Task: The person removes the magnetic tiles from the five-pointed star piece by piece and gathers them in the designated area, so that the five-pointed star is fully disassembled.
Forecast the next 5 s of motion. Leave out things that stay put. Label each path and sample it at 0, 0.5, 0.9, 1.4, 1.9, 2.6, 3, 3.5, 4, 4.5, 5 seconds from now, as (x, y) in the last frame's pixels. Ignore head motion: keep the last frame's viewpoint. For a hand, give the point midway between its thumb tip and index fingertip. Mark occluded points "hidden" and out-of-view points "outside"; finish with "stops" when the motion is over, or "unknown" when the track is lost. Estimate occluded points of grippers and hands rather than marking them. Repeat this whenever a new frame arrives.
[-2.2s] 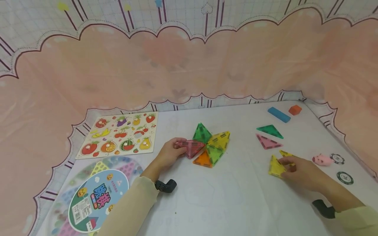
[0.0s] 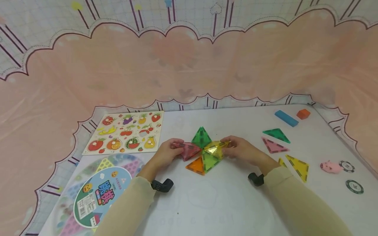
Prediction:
yellow triangular magnetic tile: (216, 149) (215, 150) (217, 150) (223, 152) (242, 146) (250, 142) stops
yellow triangular magnetic tile: (221, 137) (221, 137) (221, 137) (221, 137) (221, 137) (221, 137) (221, 137) (221, 137) (212, 144) (209, 144) (209, 145)
right hand: (217, 146) (217, 143) (218, 144) (224, 148) (244, 143) (247, 132) (245, 133) (229, 140) (216, 148) (208, 145) (207, 146)

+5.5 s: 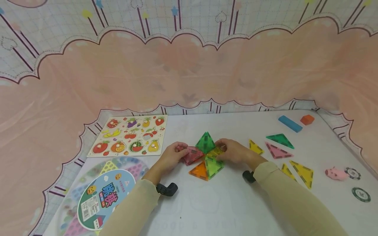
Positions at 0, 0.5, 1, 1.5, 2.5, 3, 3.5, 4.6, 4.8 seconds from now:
yellow triangular magnetic tile: (216, 152) (218, 150) (231, 143) (235, 146) (232, 144) (233, 146) (239, 146) (241, 144) (241, 144)
right hand: (211, 151) (215, 151) (225, 145) (230, 142) (224, 144) (227, 147) (236, 142) (208, 138) (202, 139)

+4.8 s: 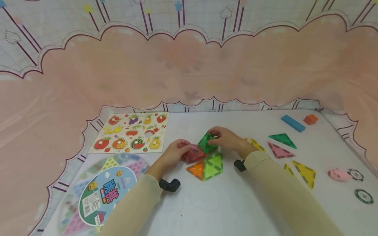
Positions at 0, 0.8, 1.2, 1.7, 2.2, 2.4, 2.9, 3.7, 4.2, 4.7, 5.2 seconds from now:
dark green triangular magnetic tile: (209, 144) (211, 148) (216, 146) (237, 152) (261, 174) (266, 179) (269, 180) (269, 181) (265, 186) stops
right hand: (204, 138) (205, 140) (206, 138) (223, 142) (247, 159) (252, 165) (256, 164) (250, 163) (215, 145) (207, 140) (205, 138)

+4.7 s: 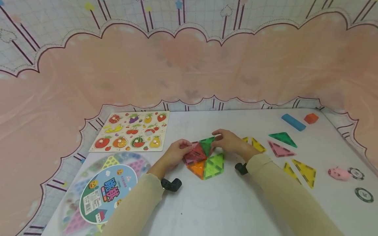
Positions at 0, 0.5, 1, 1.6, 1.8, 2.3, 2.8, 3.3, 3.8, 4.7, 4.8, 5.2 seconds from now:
dark green triangular magnetic tile: (207, 144) (206, 143) (206, 144) (211, 142) (212, 141) (235, 152) (245, 173) (248, 175) stops
right hand: (207, 139) (205, 137) (200, 143) (206, 141) (208, 140) (230, 153) (242, 172) (247, 174) (249, 174) (216, 148) (208, 147) (198, 148)

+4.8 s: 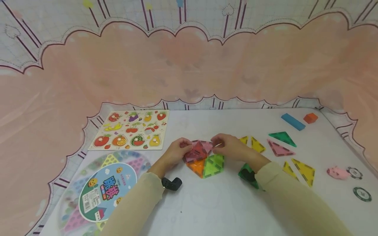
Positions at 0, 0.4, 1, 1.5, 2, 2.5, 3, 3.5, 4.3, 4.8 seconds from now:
pink triangular magnetic tile: (197, 151) (197, 149) (197, 147) (199, 144) (221, 129) (227, 124) stops
right hand: (208, 146) (198, 147) (195, 147) (201, 144) (220, 128) (228, 125) (226, 125) (208, 139) (195, 155) (194, 151)

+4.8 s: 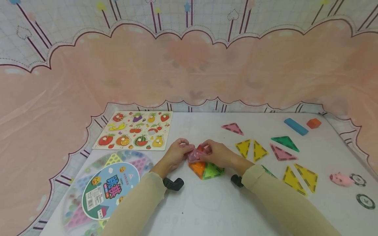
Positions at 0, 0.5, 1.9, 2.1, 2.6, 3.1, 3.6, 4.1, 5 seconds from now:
pink triangular magnetic tile: (197, 155) (198, 154) (227, 136) stops
left hand: (188, 144) (190, 145) (199, 153) (199, 153) (199, 153) (198, 154) (201, 153) (203, 154) (194, 163)
right hand: (196, 152) (200, 153) (231, 136) (232, 133) (235, 131) (222, 151) (220, 158) unknown

